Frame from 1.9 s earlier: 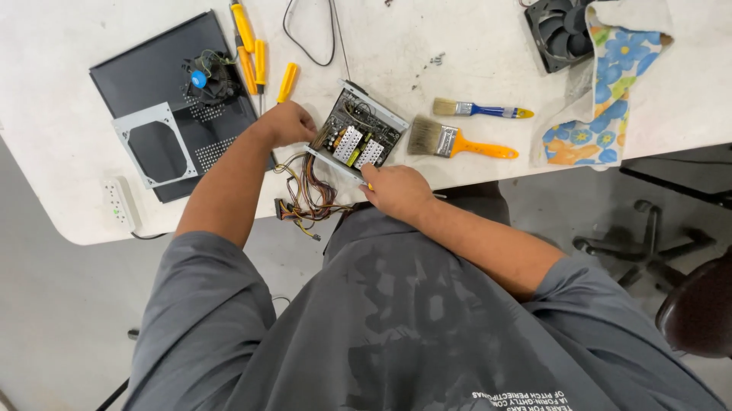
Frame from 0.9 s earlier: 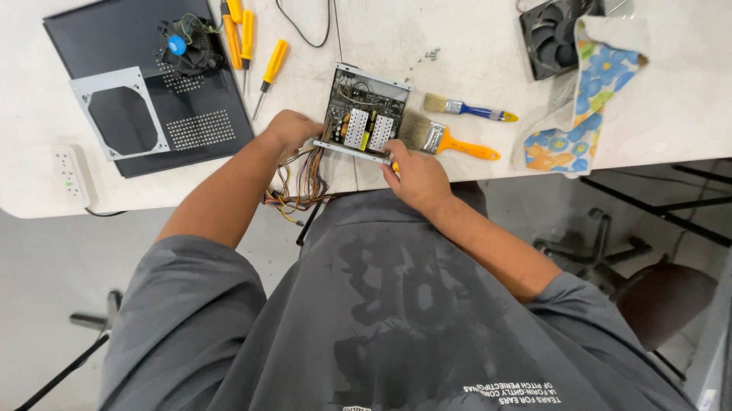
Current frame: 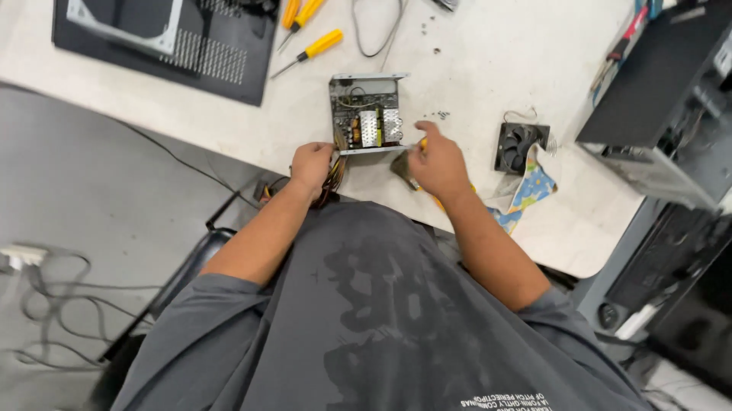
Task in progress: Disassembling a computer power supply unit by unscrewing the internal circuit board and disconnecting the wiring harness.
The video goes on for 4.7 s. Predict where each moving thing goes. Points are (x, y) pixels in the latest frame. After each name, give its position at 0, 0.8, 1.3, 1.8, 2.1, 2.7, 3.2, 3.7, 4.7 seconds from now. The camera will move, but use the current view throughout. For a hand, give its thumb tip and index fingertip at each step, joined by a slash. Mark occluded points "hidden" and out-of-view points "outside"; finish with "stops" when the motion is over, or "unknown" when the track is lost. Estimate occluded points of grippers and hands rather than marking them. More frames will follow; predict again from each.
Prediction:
open power supply unit with wires: (367, 114) (351, 111) (352, 110) (353, 112) (355, 111) (357, 110) (355, 106) (360, 104) (364, 105)
yellow screwdriver with white collar: (422, 144) (333, 144) (329, 148) (332, 154) (331, 150) stops
left hand: (329, 146)/(329, 146) (330, 158)/(329, 148) (335, 157)/(332, 149) (337, 156)/(333, 148) (338, 156)/(335, 149) (338, 156)/(334, 149) (339, 155)/(338, 147) (343, 158)/(343, 150) (364, 163)/(344, 154)
right hand: (416, 152)/(417, 127) (325, 141)/(330, 137) (324, 144)/(328, 142) (327, 155)/(330, 150) (325, 147)/(330, 145) (328, 147)/(334, 140) (322, 144)/(338, 136) (331, 142)/(335, 131) (332, 144)/(337, 133)

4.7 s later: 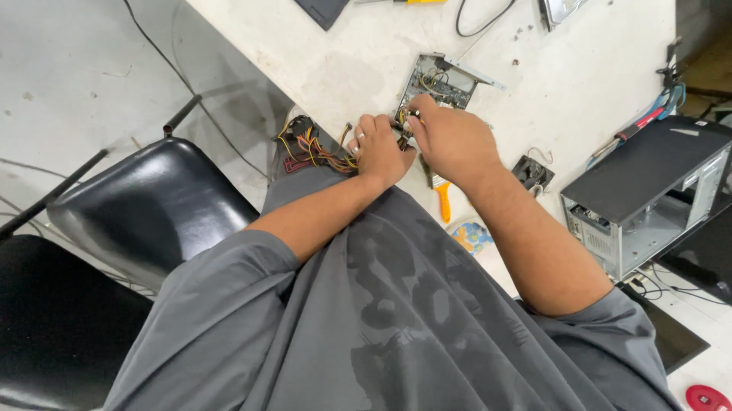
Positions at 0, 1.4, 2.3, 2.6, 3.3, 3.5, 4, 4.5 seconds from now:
open power supply unit with wires: (439, 88) (444, 89) (442, 88) (442, 87) (475, 106) (486, 108) stops
yellow screwdriver with white collar: (408, 123) (418, 126) (415, 125) (425, 125) (494, 168) (494, 210) (465, 250) (465, 248)
left hand: (411, 147)/(392, 128) (405, 136)/(392, 127) (402, 141)/(395, 124) (410, 142)/(391, 122) (429, 142)/(435, 141) (463, 147)/(465, 145) (478, 117)/(474, 121) (477, 122)/(471, 123)
right hand: (415, 124)/(418, 112) (416, 133)/(422, 120) (422, 135)/(422, 123) (430, 133)/(431, 126) (511, 165)/(503, 160) (508, 212)/(502, 207) (477, 260)/(473, 254) (475, 255)/(472, 250)

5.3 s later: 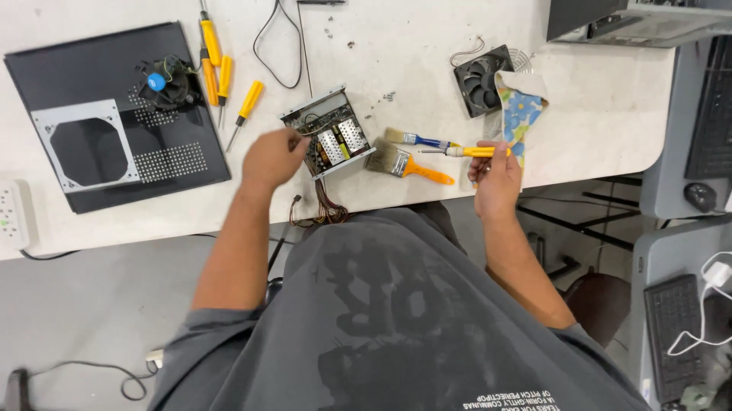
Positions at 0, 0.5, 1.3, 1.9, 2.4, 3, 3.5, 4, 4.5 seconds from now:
open power supply unit with wires: (328, 135) (323, 141) (313, 150) (312, 151) (322, 154) stops
yellow screwdriver with white collar: (467, 152) (427, 129) (296, 138) (290, 136) (272, 139) (284, 134) (281, 138) (277, 136) (273, 134)
left hand: (307, 143)/(302, 143) (302, 176)/(302, 159) (295, 154)/(287, 140) (297, 152)/(288, 138) (298, 151)/(290, 135) (299, 149)/(292, 135) (294, 152)/(288, 135) (295, 151)/(290, 141) (296, 151)/(288, 143)
right hand: (504, 144)/(480, 143) (453, 119)/(437, 120) (294, 137)/(295, 128) (284, 139)/(287, 130) (267, 144)/(272, 139) (271, 140)/(291, 138) (280, 144)/(303, 129) (268, 144)/(295, 130) (263, 147)/(297, 127)

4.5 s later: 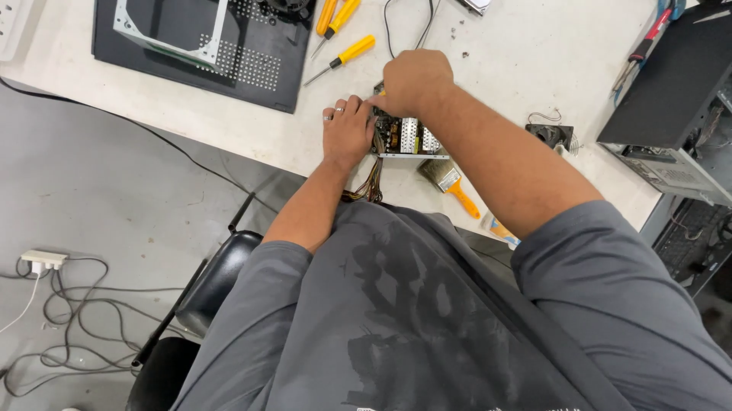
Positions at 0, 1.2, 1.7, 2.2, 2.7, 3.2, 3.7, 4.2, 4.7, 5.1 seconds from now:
right hand: (367, 99)/(407, 99) (378, 99)/(396, 97) (371, 81)/(410, 107) (381, 87)/(411, 100) (382, 100)/(402, 101) (385, 100)/(395, 88) (375, 95)/(413, 102) (378, 87)/(401, 104) (378, 98)/(378, 90) (379, 99)/(372, 89)

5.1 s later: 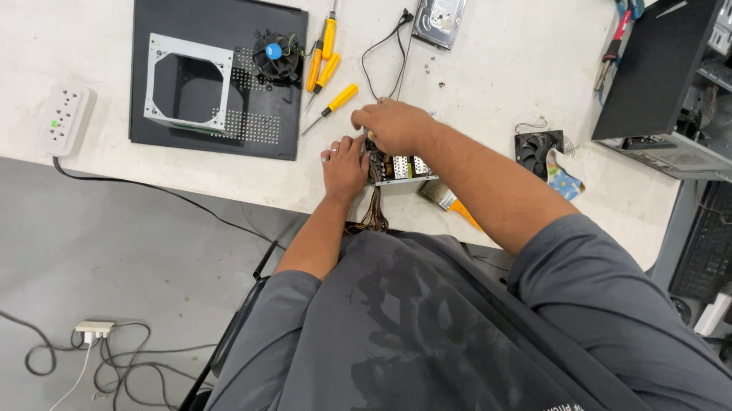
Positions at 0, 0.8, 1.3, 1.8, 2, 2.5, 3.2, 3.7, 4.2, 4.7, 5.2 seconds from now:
open power supply unit with wires: (399, 163) (390, 167) (401, 153) (405, 153) (406, 153) (408, 153) (425, 158) (425, 158) (423, 147) (420, 143) (415, 143)
yellow screwdriver with white collar: hidden hidden (436, 141) (493, 181) (512, 191) (508, 215) (500, 214) (507, 233) (496, 207) (479, 176) (464, 176)
left hand: (368, 154)/(365, 138) (363, 145)/(360, 144) (364, 141)/(366, 136) (372, 139)/(371, 133) (376, 140)/(371, 136) (377, 137)/(374, 129) (391, 145)/(392, 143) (464, 146)/(457, 135) (423, 187)/(436, 148) stops
right hand: (368, 135)/(361, 128) (377, 134)/(370, 137) (444, 151)/(438, 140) (503, 189)/(498, 179) (517, 203)/(516, 195) (517, 226)/(516, 216) (509, 226)/(506, 218) (524, 241)/(512, 235) (514, 205)/(501, 201) (480, 172)/(475, 170) (461, 175)/(460, 171)

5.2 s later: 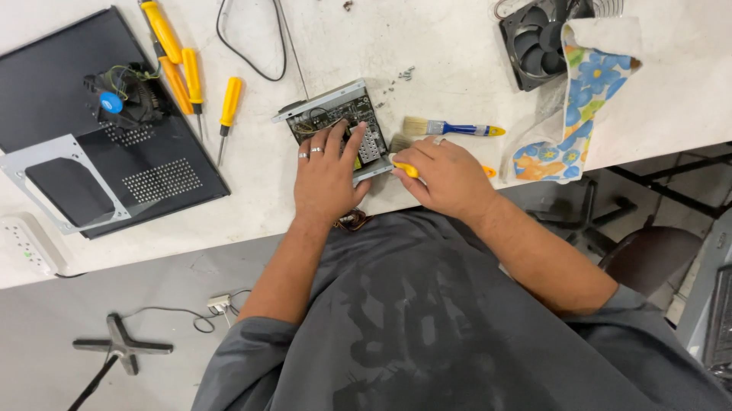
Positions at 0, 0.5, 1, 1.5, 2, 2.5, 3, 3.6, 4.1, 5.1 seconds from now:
yellow screwdriver with white collar: (404, 169) (395, 163) (394, 167) (386, 167) (387, 161) hidden hidden hidden (393, 155) hidden
right hand: (397, 172)/(397, 160) (388, 170)/(410, 163) (391, 177)/(413, 172) (382, 176)/(409, 171) (378, 169)/(409, 164) (380, 158)/(414, 154) (364, 165)/(410, 153) (375, 168)/(416, 163) (392, 161)/(424, 151) (389, 170)/(401, 152)

